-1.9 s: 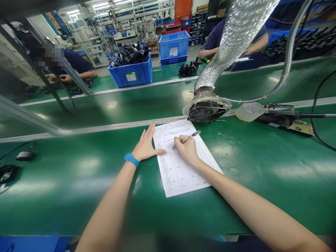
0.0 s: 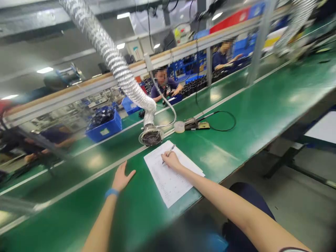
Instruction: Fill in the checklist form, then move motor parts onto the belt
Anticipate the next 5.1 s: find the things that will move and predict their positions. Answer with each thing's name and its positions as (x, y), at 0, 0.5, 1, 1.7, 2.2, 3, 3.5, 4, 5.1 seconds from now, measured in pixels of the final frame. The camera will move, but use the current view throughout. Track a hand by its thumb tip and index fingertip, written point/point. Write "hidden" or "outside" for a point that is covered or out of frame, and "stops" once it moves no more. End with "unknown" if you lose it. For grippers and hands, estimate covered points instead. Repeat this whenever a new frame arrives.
black and clear pen: (169, 153) (172, 152) (167, 157) (169, 156) (167, 154) (167, 157) (167, 158) (168, 156) (169, 160)
left hand: (133, 172)/(126, 163) (132, 171)/(126, 164) (132, 168)/(129, 164) (161, 184)/(154, 161) (161, 181)/(153, 162) stops
right hand: (160, 155)/(162, 160) (160, 152)/(164, 159) (160, 159)/(166, 165) (160, 157)/(165, 164) (158, 155)/(163, 162) (159, 159)/(166, 164) (159, 160)/(166, 165) (159, 158)/(165, 164) (160, 162)/(168, 167)

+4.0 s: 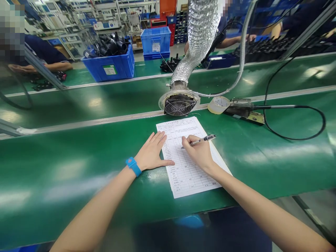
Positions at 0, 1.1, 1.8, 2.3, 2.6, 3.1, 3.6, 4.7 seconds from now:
black and clear pen: (200, 141) (198, 147) (195, 148) (197, 147) (197, 147) (200, 147) (202, 147) (198, 149)
right hand: (183, 138)/(189, 149) (182, 143)/(191, 153) (180, 144)/(189, 154) (181, 144)/(190, 154) (182, 143)/(191, 154) (186, 141)/(194, 153) (184, 143)/(190, 155) (181, 145)/(189, 156)

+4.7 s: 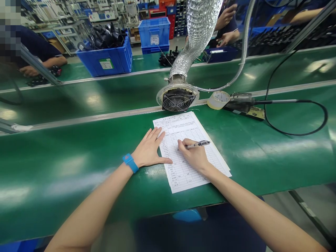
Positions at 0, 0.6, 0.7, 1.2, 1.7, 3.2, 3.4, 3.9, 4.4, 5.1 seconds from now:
black and clear pen: (196, 145) (195, 145) (195, 146) (195, 145) (195, 145) (199, 144) (197, 145) (201, 144) (201, 149) (198, 151)
right hand: (179, 141)/(187, 152) (179, 142)/(187, 153) (179, 142)/(187, 153) (179, 142)/(188, 152) (180, 142)/(188, 152) (181, 140)/(190, 152) (181, 141)/(189, 152) (184, 141)/(192, 152) (183, 145)/(192, 157) (181, 146)/(191, 157)

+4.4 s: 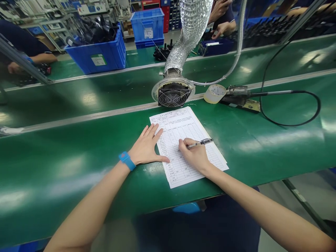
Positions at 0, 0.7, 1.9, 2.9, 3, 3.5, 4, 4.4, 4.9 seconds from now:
black and clear pen: (198, 144) (194, 146) (198, 146) (199, 150) stops

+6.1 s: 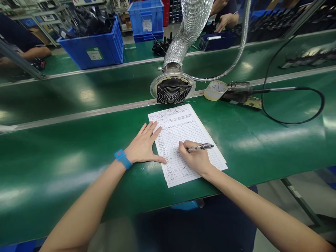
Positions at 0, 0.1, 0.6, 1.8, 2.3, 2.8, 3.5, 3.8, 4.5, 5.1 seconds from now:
bunch of round motor parts: hidden hidden hidden (300, 57) (300, 57) (300, 57) (298, 54) (296, 55) (294, 57) (280, 61)
right hand: (180, 143)/(191, 154) (180, 143)/(191, 154) (182, 143)/(190, 155) (258, 150)/(252, 147) unknown

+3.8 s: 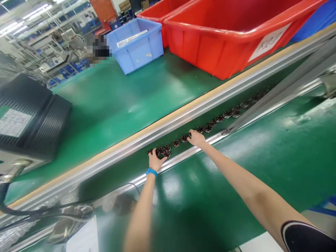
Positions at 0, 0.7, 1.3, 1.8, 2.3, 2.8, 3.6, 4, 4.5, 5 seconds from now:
bunch of round motor parts: (162, 151) (161, 153) (154, 156) (149, 158) (176, 197) (182, 208) stops
bunch of round motor parts: (185, 138) (173, 143) (168, 146) (163, 149) (163, 149) (163, 149) (152, 155) (155, 152) (153, 155) (150, 158)
bunch of round motor parts: (210, 125) (210, 125) (210, 125) (210, 125) (186, 138) (181, 139) (171, 145) (166, 146) (163, 147) (162, 148)
left hand: (166, 158)/(156, 149) (165, 159)/(160, 149) (161, 161)/(156, 153) (155, 162)/(151, 157) (181, 211)/(179, 198) (167, 179)/(164, 172) (158, 160)/(147, 154) (162, 153)/(153, 152) (155, 162)/(154, 153) (150, 166)/(151, 155)
right hand: (186, 137)/(189, 133) (178, 146)/(179, 142) (175, 153)/(174, 145) (188, 146)/(185, 144) (189, 141)/(186, 139) (193, 135)/(193, 133) (177, 146)/(176, 138) (172, 147)/(173, 142) (166, 150)/(169, 144) (164, 152)/(166, 146)

